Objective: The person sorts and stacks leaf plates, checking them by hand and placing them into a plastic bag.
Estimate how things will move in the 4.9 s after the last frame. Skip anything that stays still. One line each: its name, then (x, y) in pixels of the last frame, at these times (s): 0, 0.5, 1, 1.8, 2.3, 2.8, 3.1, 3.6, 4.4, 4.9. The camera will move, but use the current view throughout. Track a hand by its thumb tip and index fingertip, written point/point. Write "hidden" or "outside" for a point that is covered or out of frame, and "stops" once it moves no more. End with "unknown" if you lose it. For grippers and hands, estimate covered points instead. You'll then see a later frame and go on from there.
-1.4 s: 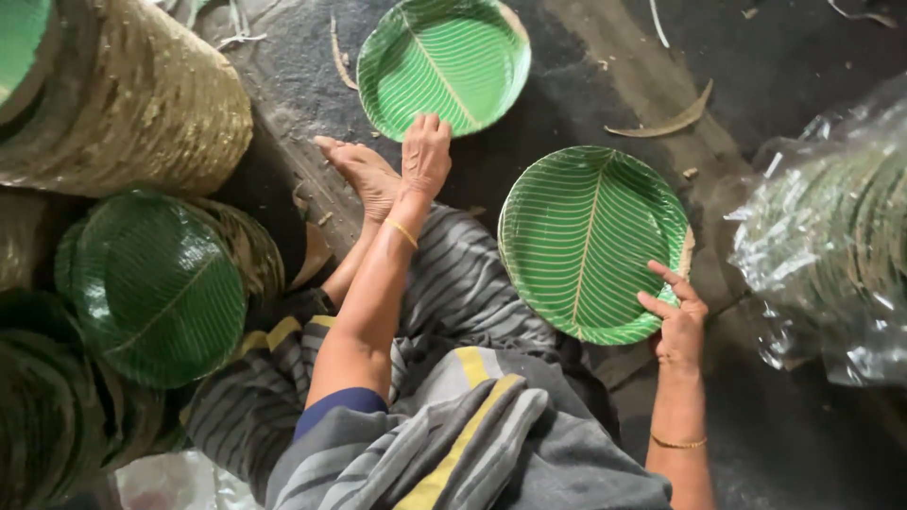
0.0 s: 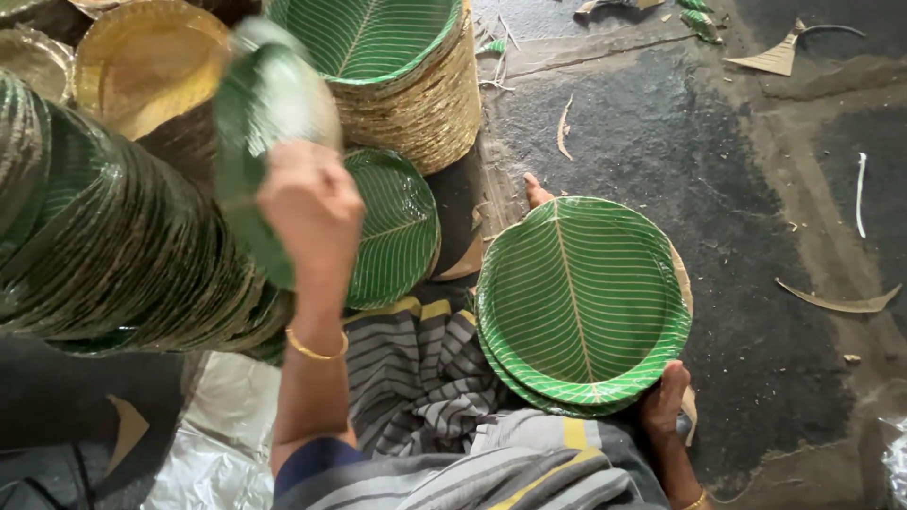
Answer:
stack of green leaf plates: (584, 305) (584, 311) (582, 309) (588, 314) (583, 311) (588, 312) (583, 311) (575, 303) (583, 274) (580, 275)
pale green leaf plate: (276, 149) (382, 234) stops
small bunch of green leaf plates: (366, 17) (364, 17) (255, 3) (597, 271) (589, 274) (593, 274) (591, 274) (586, 268) hidden hidden
small bunch of green leaf plates: hidden hidden hidden (398, 4) outside outside (354, 2) (314, 8) (635, 265) (627, 279)
left hand: (330, 156)/(330, 168) (380, 86)/(376, 69) outside (518, 214)/(543, 151) (304, 11)/(304, 7) (300, 7)/outside (395, 84)/(387, 72) (322, 24)/(327, 2) (583, 368)/(605, 351) (579, 379)/(594, 359)
right hand: (676, 366)/(654, 372) (677, 376)/(656, 379) (674, 374)/(654, 385) (687, 367)/(661, 366) (683, 368)/(661, 385) (685, 368)/(660, 382) (682, 366)/(658, 377) (674, 366)/(655, 380) (651, 341)/(640, 337) (666, 338)/(647, 329)

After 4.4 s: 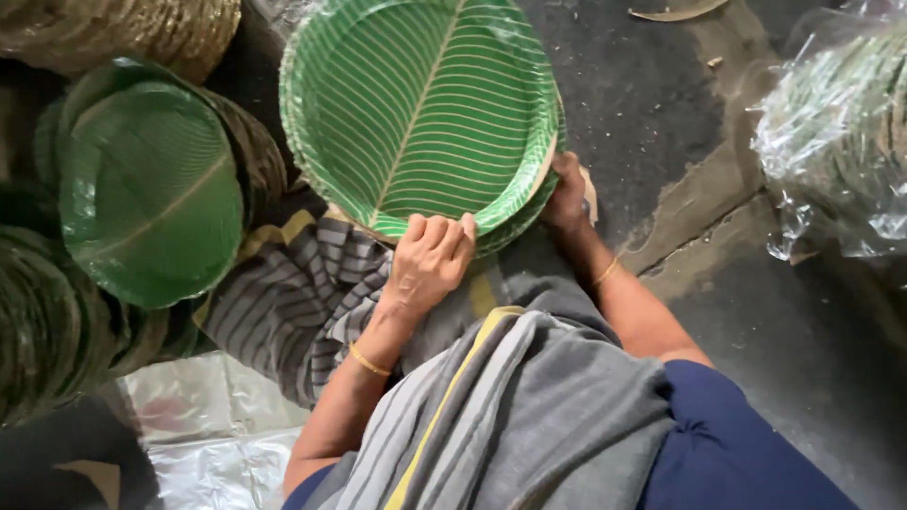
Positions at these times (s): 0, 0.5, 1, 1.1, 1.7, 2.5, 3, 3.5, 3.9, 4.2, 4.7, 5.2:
stack of green leaf plates: (432, 130) (437, 132) (454, 101) (447, 60) (537, 69) (479, 118) (410, 155) (413, 155) (402, 154) (407, 158) (414, 156) (415, 159)
small bunch of green leaf plates: (421, 108) (442, 123) hidden hidden hidden hidden hidden hidden hidden hidden hidden hidden
green striped leaf plate: hidden hidden (401, 94) (320, 93) (361, 89) (321, 74) stops
left hand: (463, 240)/(474, 212) (475, 247)/(478, 221) (389, 151)/(378, 158) (309, 123)/(300, 142) (405, 197)/(406, 184) (493, 255)/(488, 229) (421, 201)/(410, 182) (347, 222)/(340, 193) (417, 199)/(403, 180) (391, 214)/(386, 194) (434, 202)/(416, 192) (431, 209)/(424, 192)
right hand: (544, 163)/(534, 163) (562, 150)/(541, 150) (508, 78)/(533, 91) (508, 37)/(529, 45) (628, 77)/(625, 65) (612, 132)/(580, 124) (441, 188)/(436, 154) (440, 211)/(449, 145) (425, 251)/(434, 158) (437, 222)/(441, 161) (438, 244)/(449, 165) (440, 247)/(452, 170)

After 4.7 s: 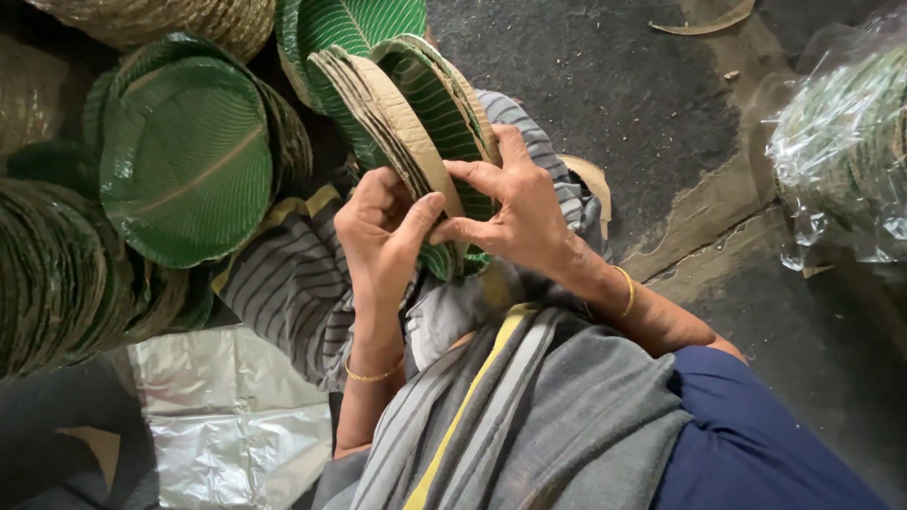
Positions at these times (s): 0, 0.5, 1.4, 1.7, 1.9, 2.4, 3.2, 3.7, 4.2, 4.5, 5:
stack of green leaf plates: (414, 149) (415, 153) (430, 148) (428, 153) (475, 142) (531, 143) (543, 129) (538, 125) (519, 124) (500, 141) (493, 153)
left hand: (432, 195)/(414, 184) (428, 202)/(422, 185) (419, 213)/(405, 193) (434, 217)/(419, 198) (513, 232)/(501, 182) (447, 130)/(439, 128) (423, 153)/(435, 166) (451, 187)/(437, 208) (453, 119)/(440, 128) (454, 150)/(438, 163) (475, 85)/(458, 94)
right hand: (434, 235)/(448, 159) (436, 238)/(450, 165) (468, 195)/(480, 87) (471, 197)/(465, 105) (526, 168)/(544, 80) (592, 151)/(604, 120) (499, 185)/(504, 106) (489, 185)/(498, 105) (471, 200)/(476, 112) (474, 196)/(474, 117) (480, 221)/(462, 146)

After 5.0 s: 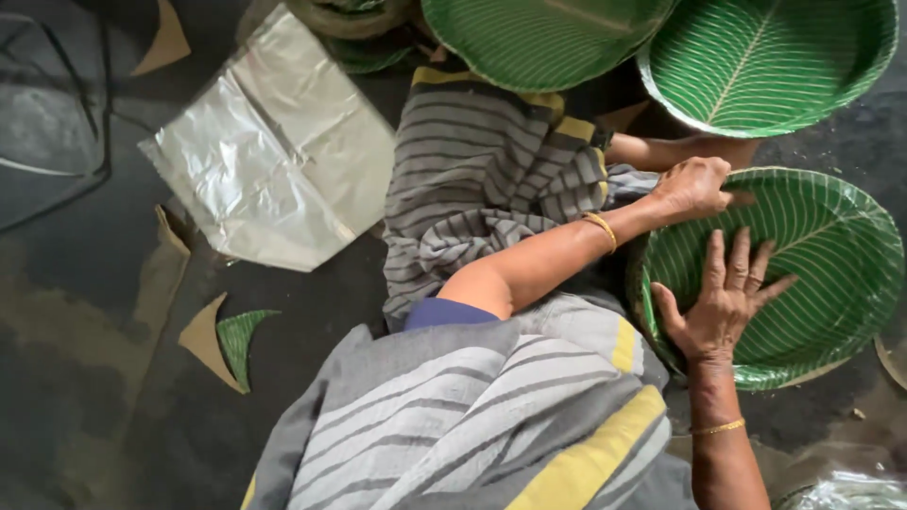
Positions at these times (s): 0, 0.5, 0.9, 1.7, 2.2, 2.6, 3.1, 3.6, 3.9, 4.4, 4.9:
stack of green leaf plates: (769, 278) (746, 276) (762, 256) (709, 260) (715, 251) (711, 247) (694, 256) stops
clear plastic bag: (276, 144) (276, 144) (276, 144) (276, 144) (276, 144) (276, 144) (255, 175) (242, 166) (336, 198) (378, 202) (406, 187)
left hand: (748, 199)/(721, 184) (750, 195)/(711, 190) (716, 205)/(685, 197) (629, 185)/(600, 192) (351, 157)/(341, 155) (356, 155)/(345, 155) (332, 153)/(330, 153) (326, 191)/(318, 193) (432, 248)/(422, 237) (440, 232)/(430, 212) (349, 169)/(345, 159)
right hand: (653, 283)/(720, 232) (631, 269)/(722, 220) (683, 261)/(762, 215) (609, 262)/(678, 204) (614, 248)/(695, 196) (628, 241)/(700, 193) (601, 224)/(649, 180) (455, 191)/(433, 192) (431, 200)/(434, 202) (448, 201)/(464, 211) (492, 176)/(493, 189)

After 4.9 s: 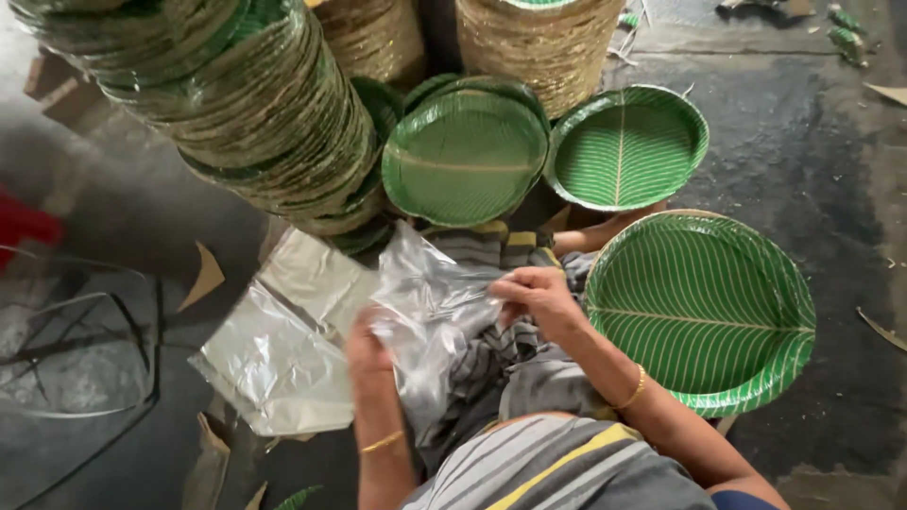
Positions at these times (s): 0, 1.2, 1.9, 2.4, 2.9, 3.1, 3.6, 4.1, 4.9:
clear plastic bag: (432, 312) (610, 288) (775, 240) outside (899, 202) (849, 99) (764, 142) (724, 155) (838, 231)
left hand: (375, 316)/(371, 308) (582, 264)/(584, 269) (526, 151)/(529, 158) (581, 191)/(603, 172) (596, 182)/(626, 136) (606, 148)/(629, 123) (622, 181)/(637, 165) (604, 219)/(618, 208) (619, 259)/(607, 250)
right hand: (501, 285)/(504, 295) (603, 275)/(596, 285) (689, 269)/(690, 263) (718, 280)/(702, 270) (760, 244)/(867, 204) (831, 232)/(860, 238) (781, 247)/(800, 220) (765, 259)/(769, 250) (816, 327)/(815, 311)

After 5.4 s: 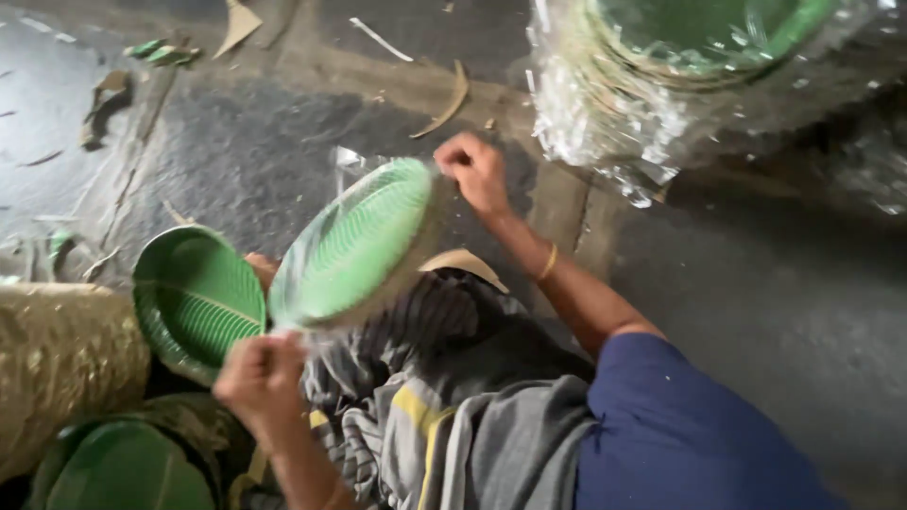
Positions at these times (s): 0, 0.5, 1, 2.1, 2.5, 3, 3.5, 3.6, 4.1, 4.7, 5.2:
stack of green leaf plates: (357, 244) (412, 259) (426, 132) hidden hidden hidden hidden hidden hidden hidden hidden
green striped leaf plate: (200, 305) (200, 305) (200, 305) (214, 274) (178, 258) (236, 296) stops
clear plastic bag: (357, 238) (406, 260) (423, 134) hidden hidden hidden hidden hidden hidden hidden hidden
left hand: (289, 340)/(286, 346) (346, 355)/(339, 358) (337, 391)/(339, 397) (300, 301)/(273, 314) (201, 329)/(200, 328) (25, 344)/(1, 353) outside outside outside outside outside
right hand: (447, 164)/(447, 163) (484, 235)/(487, 212) (582, 124)/(576, 108) (367, 333)/(357, 322) (370, 325)/(362, 321) (374, 312)/(366, 319) (378, 319)/(367, 318) stops

